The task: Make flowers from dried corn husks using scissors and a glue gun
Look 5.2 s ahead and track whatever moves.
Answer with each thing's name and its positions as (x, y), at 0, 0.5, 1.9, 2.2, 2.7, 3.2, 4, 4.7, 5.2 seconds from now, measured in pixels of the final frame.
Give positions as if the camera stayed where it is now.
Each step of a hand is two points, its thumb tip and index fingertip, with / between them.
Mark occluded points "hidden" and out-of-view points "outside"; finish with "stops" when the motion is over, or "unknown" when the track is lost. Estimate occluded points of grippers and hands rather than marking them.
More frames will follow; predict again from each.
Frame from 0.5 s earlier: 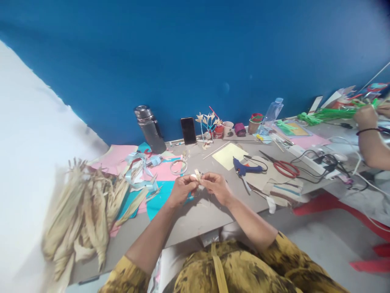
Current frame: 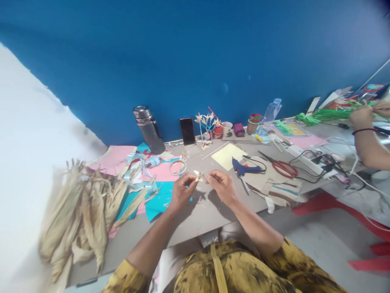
cream corn husk flower: (199, 177) (193, 173) (201, 178) (202, 178) (203, 178) (203, 178) (205, 180) (188, 171) (190, 159)
blue hot glue gun: (242, 168) (242, 168) (228, 178) (226, 179) (226, 180) (224, 181) (224, 182) (238, 165) (236, 167)
left hand: (198, 180)/(197, 184) (195, 178)/(192, 182) (198, 182)/(200, 185) (200, 183)/(200, 187) (201, 183)/(201, 187) (201, 182)/(200, 188) (199, 184)/(202, 185) (193, 176)/(191, 181) (197, 165)/(193, 170)
right hand: (207, 177)/(208, 183) (213, 176)/(213, 180) (236, 186)/(235, 188) (233, 187)/(232, 189) (231, 187)/(233, 189) (230, 187)/(233, 190) (232, 189)/(237, 191) (246, 170)/(242, 165) (239, 168)/(234, 163)

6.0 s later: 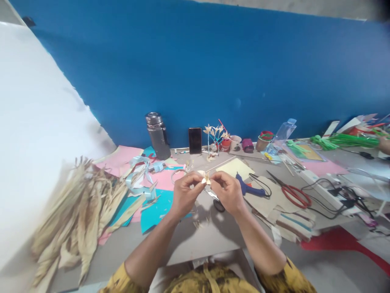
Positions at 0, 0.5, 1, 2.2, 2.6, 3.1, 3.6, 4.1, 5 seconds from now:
cream corn husk flower: (205, 178) (210, 182) (213, 188) (218, 201) (218, 201) (217, 213) (213, 208) (205, 190) (205, 189)
left hand: (206, 181)/(203, 188) (211, 186)/(207, 190) (219, 194)/(210, 194) (216, 202)/(211, 204) (215, 206)/(210, 206) (214, 211)/(213, 212) (210, 205)/(208, 207) (205, 197)/(203, 198) (202, 196)/(202, 196)
right hand: (210, 181)/(210, 184) (213, 183)/(213, 186) (218, 191)/(216, 191) (220, 198)/(220, 204) (228, 190)/(222, 194) (216, 196)/(220, 203) (217, 196)/(217, 204) (207, 197)/(209, 197) (207, 196)/(205, 197)

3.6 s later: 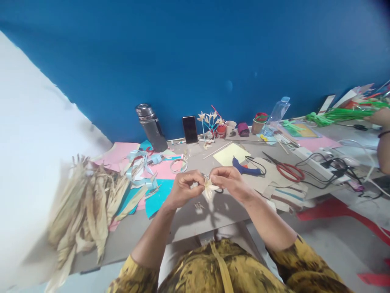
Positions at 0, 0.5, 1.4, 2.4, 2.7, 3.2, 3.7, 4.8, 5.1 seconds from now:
cream corn husk flower: (209, 189) (201, 174) (202, 174) (206, 173) (207, 173) (210, 170) (212, 170) (213, 174) (212, 173)
left hand: (207, 186)/(205, 189) (202, 180)/(200, 181) (200, 180)/(199, 180) (203, 178)/(202, 180) (202, 178)/(203, 180) (205, 179)/(207, 180) (206, 178)/(206, 179) (208, 177)/(207, 182) (208, 179)/(207, 185)
right hand: (212, 177)/(213, 185) (203, 179)/(205, 180) (204, 180)/(202, 180) (205, 178)/(205, 178) (205, 177)/(206, 177) (208, 173)/(209, 177) (210, 173)/(210, 178) (209, 177)/(209, 179) (208, 178)/(210, 179)

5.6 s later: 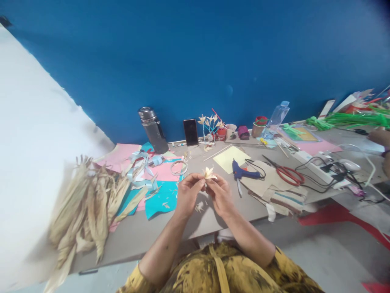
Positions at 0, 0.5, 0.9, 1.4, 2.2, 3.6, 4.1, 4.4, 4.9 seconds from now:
cream corn husk flower: (209, 175) (207, 176) (206, 176) (201, 175) (211, 177) (207, 179) (209, 181) stops
left hand: (205, 181)/(203, 181) (205, 182)/(202, 183) (204, 181)/(202, 183) (202, 178)/(201, 182) (206, 184)/(203, 180) (203, 184)/(202, 184) (208, 188)/(204, 185) (208, 190)/(205, 187) (206, 191)/(201, 188)
right hand: (206, 180)/(206, 182) (206, 181)/(208, 182) (206, 181)/(206, 183) (207, 180)/(205, 179) (207, 181)/(207, 185) (210, 184)/(213, 177) (216, 182)/(210, 180) (215, 181)/(209, 181) (215, 181)/(207, 180)

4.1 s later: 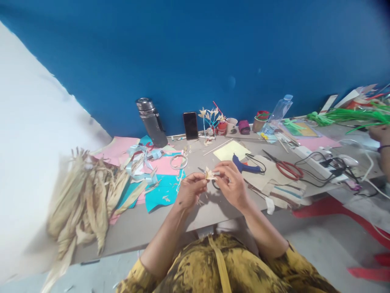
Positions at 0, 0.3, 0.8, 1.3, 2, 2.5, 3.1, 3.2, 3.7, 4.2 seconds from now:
cream corn husk flower: (210, 175) (210, 176) (208, 177) (208, 177) (203, 175) (204, 174) (207, 178) (208, 177) (209, 183) (210, 187)
left hand: (209, 181)/(204, 179) (209, 183)/(205, 181) (207, 184)/(202, 182) (206, 184)/(202, 183) (204, 181)/(200, 179) (205, 180)/(203, 180) (208, 182)/(203, 183) (208, 183)/(204, 183) (211, 190)/(207, 187) (211, 191)/(207, 190)
right hand: (217, 176)/(211, 174) (216, 175)/(210, 174) (216, 174)/(208, 174) (217, 174)/(210, 176) (216, 180)/(212, 181) (210, 180)/(208, 179) (207, 182)/(208, 181) (208, 182)/(209, 182) (209, 185)/(211, 185) (210, 188)/(211, 187)

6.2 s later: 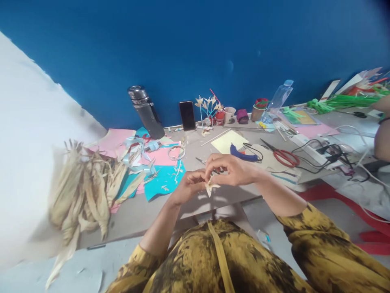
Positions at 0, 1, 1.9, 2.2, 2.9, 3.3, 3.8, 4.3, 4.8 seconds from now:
cream corn husk flower: (210, 187) (214, 189) (209, 180) (208, 181) (203, 175) (200, 170) (208, 175) (203, 165) (201, 167)
left hand: (211, 185)/(210, 186) (212, 187)/(213, 186) (208, 180)/(208, 180) (207, 179)/(207, 181) (203, 175)/(202, 177) (201, 173)/(199, 175) (207, 176)/(204, 178) (205, 167)/(202, 168) (202, 165)/(202, 168)
right hand: (211, 180)/(207, 181) (215, 182)/(215, 187) (210, 173)/(211, 177) (208, 172)/(210, 177) (207, 168)/(209, 173) (216, 170)/(214, 171) (219, 174)/(219, 174) (219, 172)/(217, 174) (215, 173)/(215, 177)

